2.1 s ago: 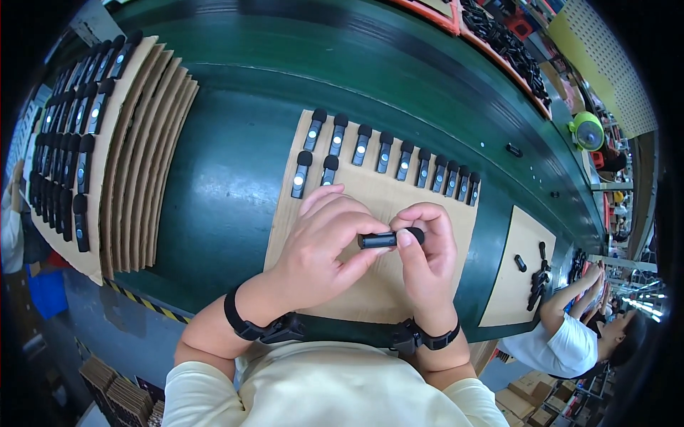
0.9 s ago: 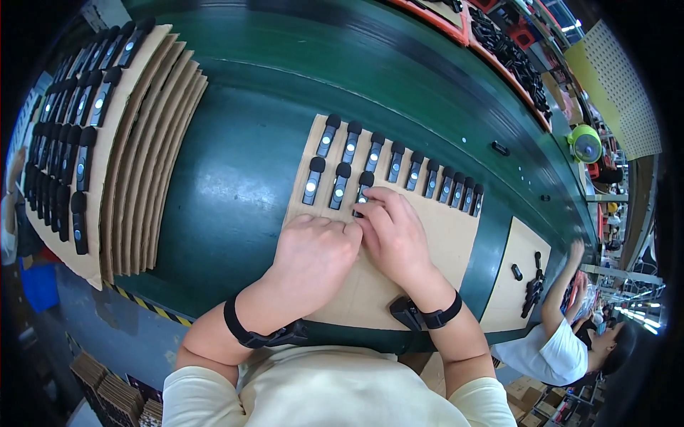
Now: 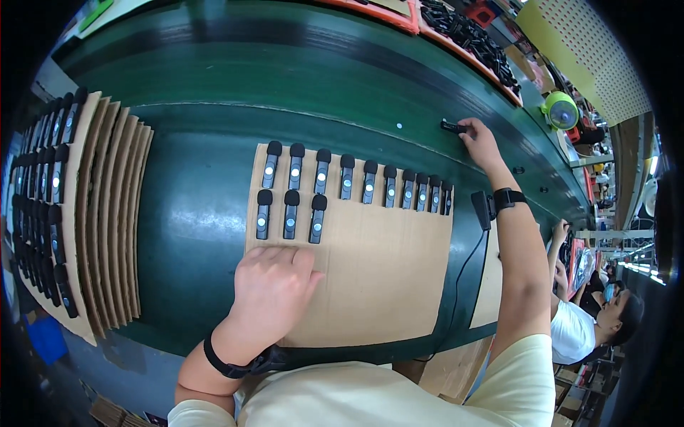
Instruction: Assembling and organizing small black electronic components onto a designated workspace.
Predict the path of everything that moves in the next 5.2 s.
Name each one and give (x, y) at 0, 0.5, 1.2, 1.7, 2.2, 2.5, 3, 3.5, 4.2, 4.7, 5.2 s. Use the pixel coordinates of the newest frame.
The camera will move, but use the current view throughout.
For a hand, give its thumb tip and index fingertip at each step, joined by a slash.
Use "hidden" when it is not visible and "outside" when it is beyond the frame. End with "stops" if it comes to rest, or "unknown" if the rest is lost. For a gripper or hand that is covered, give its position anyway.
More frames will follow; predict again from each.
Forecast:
black clip-on microphone: (455, 127) (388, 263) (340, 300) (343, 294) (340, 292) (339, 264) (337, 234) (342, 223) stops
black clip-on microphone: (518, 170) (518, 170) (518, 170) (518, 170) (518, 170) (518, 170) (518, 170) (518, 170) (472, 140) (384, 273) (359, 300)
left hand: (317, 277)/(303, 275) (351, 293)/(341, 272) (351, 289)/(344, 272) (348, 285)/(346, 272) (348, 287)/(344, 271) (336, 277)/(336, 261) (325, 272)/(327, 248) (327, 273)/(329, 258) (331, 271)/(331, 265) (354, 291)/(349, 266) (354, 295)/(351, 274)
right hand: (462, 134)/(461, 120) (414, 250)/(410, 228) (368, 288)/(367, 261) (358, 277)/(364, 252) (357, 269)/(353, 244) (351, 280)/(348, 263) (348, 257)/(343, 248) (400, 231)/(401, 208) (476, 148)/(478, 137) (401, 272)/(403, 251) (383, 288)/(384, 265)

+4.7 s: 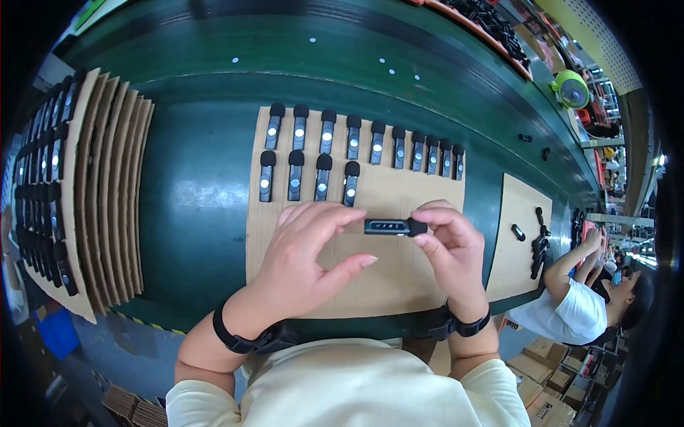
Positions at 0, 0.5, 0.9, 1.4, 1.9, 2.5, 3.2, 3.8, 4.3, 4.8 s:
black clip-on microphone: (395, 226) (370, 249) (370, 248) (360, 253) (372, 219) (372, 188) stops
black clip-on microphone: (525, 137) (525, 137) (525, 137) (525, 137) (525, 137) (525, 137) (525, 137) (428, 204) (378, 251) (373, 246)
left hand: (363, 257)/(358, 229) (363, 261)/(360, 237) (360, 255)/(362, 238) (360, 256)/(362, 238) (356, 249)/(356, 228) (357, 251)/(354, 230) (351, 247)/(351, 237) (361, 259)/(361, 230) (373, 275)/(364, 243) (366, 259)/(361, 242)
right hand: (413, 237)/(415, 215) (394, 253)/(394, 228) (387, 241)/(381, 223) (376, 241)/(372, 214) (385, 233)/(382, 216) (379, 220)/(375, 206) (492, 117)/(495, 103) (445, 211)/(444, 190) (393, 265)/(401, 239) (389, 248)/(382, 223)

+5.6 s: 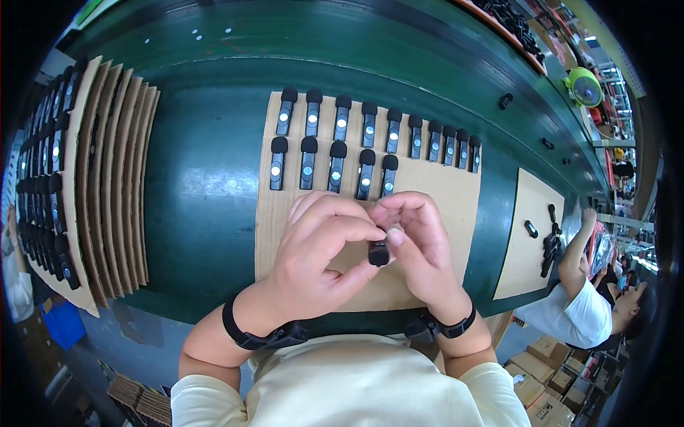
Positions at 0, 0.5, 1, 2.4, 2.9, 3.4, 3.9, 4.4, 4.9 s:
black clip-on microphone: (378, 249) (402, 223) (410, 190) (410, 180) stops
black clip-on microphone: (506, 101) (506, 101) (506, 101) (501, 85) (462, 259) (421, 261) (389, 231) (394, 227) (414, 245)
black clip-on microphone: (547, 143) (547, 143) (547, 143) (547, 143) (547, 143) (547, 143) (515, 110) (502, 112) (451, 229)
left hand: (377, 255)/(376, 237) (377, 252)/(377, 231) (368, 277)/(378, 256) (353, 261)/(363, 243) (347, 241)/(352, 212) (355, 243)/(360, 223) (344, 233)/(341, 216) (350, 236)/(345, 215) (365, 236)/(362, 210)
right hand: (387, 233)/(386, 206) (398, 243)/(406, 223) (412, 221)/(411, 209) (469, 88)/(469, 77) (401, 233)/(402, 222) (388, 247)/(383, 235) (495, 112)/(497, 104) (492, 121)/(494, 111) (431, 244)/(445, 217)

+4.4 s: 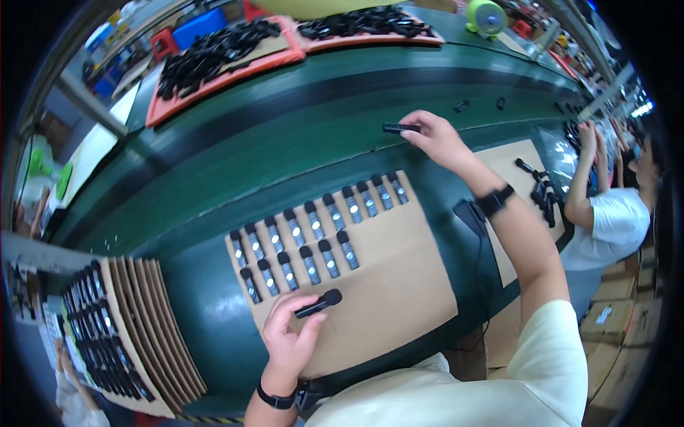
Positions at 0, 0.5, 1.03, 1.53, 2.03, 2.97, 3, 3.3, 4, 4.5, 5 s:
black clip-on microphone: (317, 304) (298, 314) (315, 314) (320, 311) (330, 321) (334, 315) (335, 314) (334, 316) (372, 257) (383, 233) (377, 236)
black clip-on microphone: (402, 128) (367, 282) (369, 291) (371, 293) (352, 310) (372, 247) (372, 245) (368, 238) stops
left hand: (322, 312)/(309, 300) (322, 311)/(305, 297) (335, 315)/(321, 301) (333, 314)/(322, 302) (346, 323)/(336, 306) (345, 319)/(338, 306) (346, 318)/(338, 305) (346, 317)/(337, 303) (354, 320)/(345, 303) (358, 322)/(352, 303) (358, 321)/(352, 303)
right hand: (406, 138)/(404, 127) (377, 293)/(379, 266) (372, 298)/(378, 275) (373, 300)/(378, 282) (364, 311)/(362, 300) (393, 258)/(384, 252) (394, 259)/(384, 253) (390, 256)/(379, 249) (397, 267)/(391, 253) (405, 251)/(400, 245) (391, 165)/(377, 147)

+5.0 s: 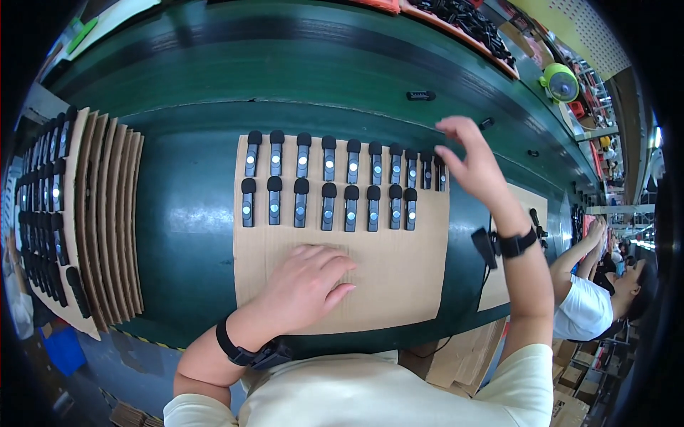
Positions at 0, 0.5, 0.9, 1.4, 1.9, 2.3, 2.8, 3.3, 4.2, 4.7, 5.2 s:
black clip-on microphone: (420, 95) (415, 97) (382, 240) (361, 276) (355, 273) (400, 244) (437, 217) (426, 210) stops
black clip-on microphone: (486, 124) (486, 124) (486, 124) (486, 124) (486, 124) (486, 124) (486, 124) (486, 124) (396, 86) (361, 251) (347, 270)
left hand: (349, 288)/(352, 266) (351, 289)/(354, 269) (353, 276)/(346, 246) (347, 284)/(348, 262) (343, 280)/(345, 263) (344, 279)/(347, 258) (345, 291)/(349, 270) (345, 289)/(349, 267) (349, 290)/(352, 271) (352, 284)/(349, 261) (345, 277)/(344, 257)
right hand: (443, 151)/(440, 128) (425, 102)/(421, 91) (407, 246)/(402, 224) (379, 285)/(379, 259) (362, 265)/(360, 237) (361, 277)/(360, 254) (441, 241)/(443, 230) (433, 237)/(432, 222) (411, 89)/(404, 76) (399, 255)/(395, 231) (375, 267)/(368, 247)

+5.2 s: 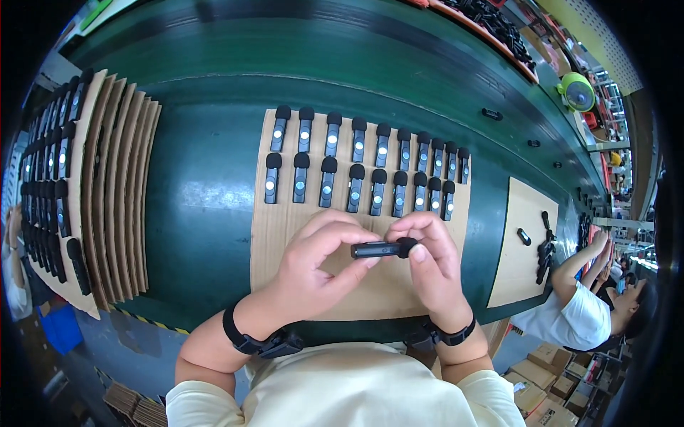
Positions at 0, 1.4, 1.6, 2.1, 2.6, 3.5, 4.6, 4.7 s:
black clip-on microphone: (448, 200) (448, 200) (448, 200) (455, 213) (460, 202) stops
black clip-on microphone: (385, 249) (418, 248) (464, 232) (408, 196) stops
black clip-on microphone: (492, 113) (492, 113) (492, 113) (492, 113) (492, 113) hidden (364, 260) (368, 261)
black clip-on microphone: (533, 143) (533, 143) (533, 143) (533, 143) (533, 143) (502, 128) (443, 267) (438, 266)
left hand: (369, 260)/(371, 239) (364, 271)/(372, 249) (360, 273)/(370, 253) (356, 271)/(368, 252) (369, 280)/(381, 261) (408, 75)/(398, 64) (345, 257)/(344, 234) (348, 261)/(347, 239)
right hand: (402, 251)/(394, 231) (411, 256)/(416, 236) (454, 240)/(463, 226) (451, 239)/(456, 230) (471, 212)/(479, 197) (501, 139)/(501, 128) (404, 262)/(422, 241) (401, 262)/(419, 242)

